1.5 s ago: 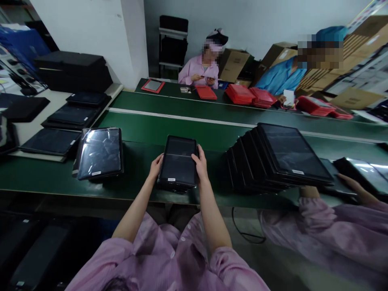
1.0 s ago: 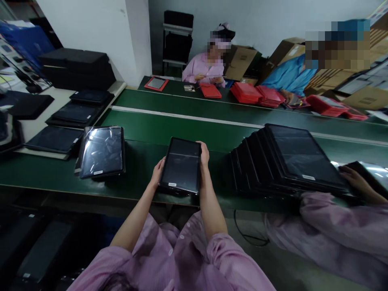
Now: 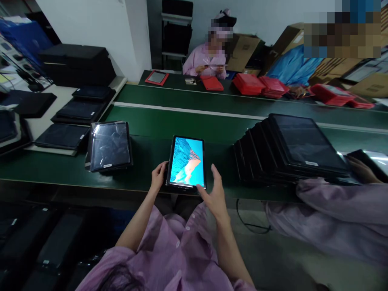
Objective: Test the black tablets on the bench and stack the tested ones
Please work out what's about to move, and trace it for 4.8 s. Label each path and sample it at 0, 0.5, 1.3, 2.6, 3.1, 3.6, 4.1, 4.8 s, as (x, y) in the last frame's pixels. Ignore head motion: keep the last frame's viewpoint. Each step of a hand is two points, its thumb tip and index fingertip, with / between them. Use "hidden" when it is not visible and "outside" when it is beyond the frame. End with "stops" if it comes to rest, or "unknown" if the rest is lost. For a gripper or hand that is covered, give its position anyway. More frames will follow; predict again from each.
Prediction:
left hand: (165, 165)/(168, 162) (177, 186)/(171, 162) (165, 167)/(168, 167) (165, 167)/(168, 167) (165, 167)/(168, 167) (165, 166)/(168, 167) (165, 153)/(169, 152) (176, 155)/(173, 146)
right hand: (200, 184)/(213, 166) (188, 185)/(208, 164) (195, 179)/(188, 177) (193, 169)/(195, 154) (205, 165)/(205, 156) (206, 157)/(201, 151) (201, 156)/(194, 153) (185, 170)/(182, 160)

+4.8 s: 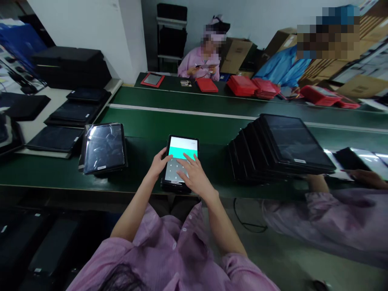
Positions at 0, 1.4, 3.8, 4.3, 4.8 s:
left hand: (172, 155)/(169, 147) (162, 162)/(165, 165) unknown
right hand: (180, 170)/(177, 160) (196, 161)/(207, 146) (205, 161)/(202, 159) (199, 166)/(195, 164) (202, 163)/(199, 161)

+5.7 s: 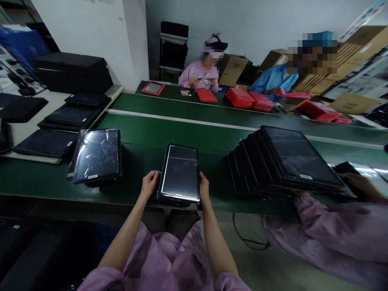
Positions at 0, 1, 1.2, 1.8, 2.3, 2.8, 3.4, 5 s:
black tablet: (181, 172) (181, 173) (181, 173) (181, 172) (179, 172) (179, 172) (179, 172) (210, 176)
left hand: (159, 172)/(161, 174) (159, 171)/(162, 174) (159, 171)/(162, 174) (158, 171)/(162, 174) (159, 171)/(162, 174) (159, 171)/(162, 174) (159, 171)/(162, 174) (199, 153)/(195, 153)
right hand: (196, 174)/(194, 174) (210, 162)/(208, 154) (203, 159)/(204, 150) (197, 159)/(201, 148) (201, 156)/(196, 153) (197, 158)/(192, 154) (198, 164)/(190, 160) (221, 170)/(218, 171)

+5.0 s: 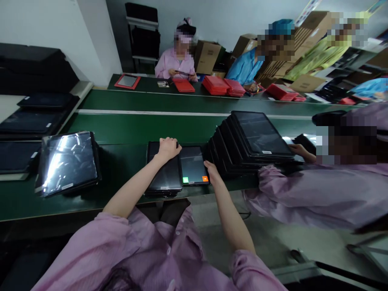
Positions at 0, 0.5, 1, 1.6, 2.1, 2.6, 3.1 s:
black tablet: (164, 168) (164, 168) (154, 165) (151, 167) stops
left hand: (180, 145)/(177, 145) (165, 135)/(165, 136) (137, 146)/(141, 149) (129, 162)/(134, 161) stops
right hand: (203, 158)/(200, 159) (186, 185)/(180, 178) (174, 186)/(165, 181) (165, 171)/(169, 157) (155, 186)/(167, 161) (155, 186)/(166, 162) (158, 170)/(166, 154)

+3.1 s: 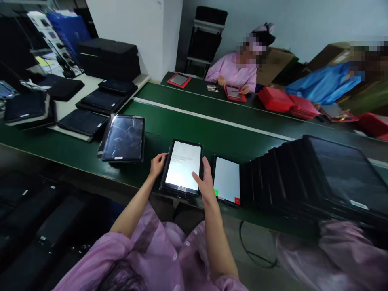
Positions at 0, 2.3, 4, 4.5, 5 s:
black tablet: (184, 166) (171, 156) (77, 111) (81, 118) (81, 117)
left hand: (165, 155)/(168, 154) (130, 168)/(131, 155) (83, 116)/(70, 114) (87, 126)/(84, 127) unknown
right hand: (192, 172)/(204, 158) (196, 183)/(195, 173) (137, 190)/(131, 176) (138, 188)/(131, 175) (138, 187)/(131, 175)

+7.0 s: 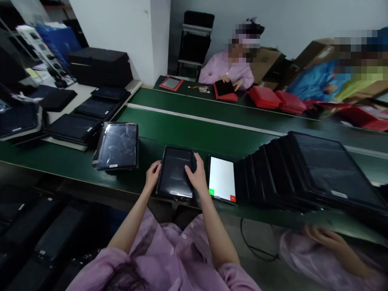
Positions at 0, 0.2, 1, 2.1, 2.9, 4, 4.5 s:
black tablet: (73, 126) (73, 126) (73, 126) (73, 126) (73, 126) (72, 128) (76, 117)
left hand: (160, 165)/(162, 164) (161, 159)/(164, 158) (159, 163)/(164, 162) (161, 164)/(164, 164) (162, 164)/(165, 163) (85, 142)/(78, 144) (78, 117)/(78, 119)
right hand: (187, 167)/(193, 155) (186, 163)/(194, 153) (193, 176)/(193, 169) (174, 195)/(170, 186) (183, 193)/(178, 185) (198, 171)/(197, 170) (198, 170)/(196, 170)

